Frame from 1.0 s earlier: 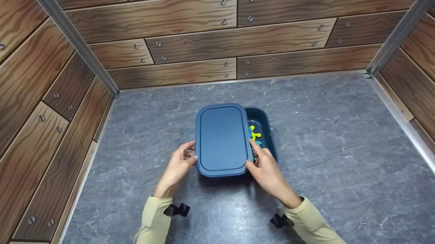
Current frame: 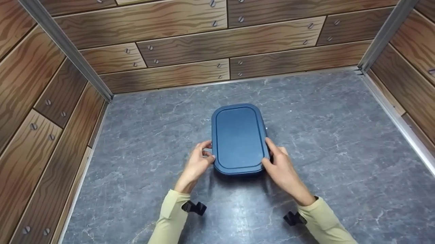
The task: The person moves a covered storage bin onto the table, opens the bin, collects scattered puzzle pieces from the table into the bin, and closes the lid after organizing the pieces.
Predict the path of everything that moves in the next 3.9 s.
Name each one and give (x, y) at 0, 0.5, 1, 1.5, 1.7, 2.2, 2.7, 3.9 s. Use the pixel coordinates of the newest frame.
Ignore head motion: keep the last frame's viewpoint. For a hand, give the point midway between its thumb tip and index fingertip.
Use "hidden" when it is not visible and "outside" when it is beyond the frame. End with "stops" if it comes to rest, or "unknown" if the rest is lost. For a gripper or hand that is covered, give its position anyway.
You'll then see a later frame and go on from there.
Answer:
left hand: (220, 151) (224, 151) (225, 153) (225, 153) (225, 152) (238, 147) (242, 152) (237, 120)
right hand: (271, 150) (273, 150) (274, 151) (273, 152) (273, 150) (253, 145) (251, 147) unknown

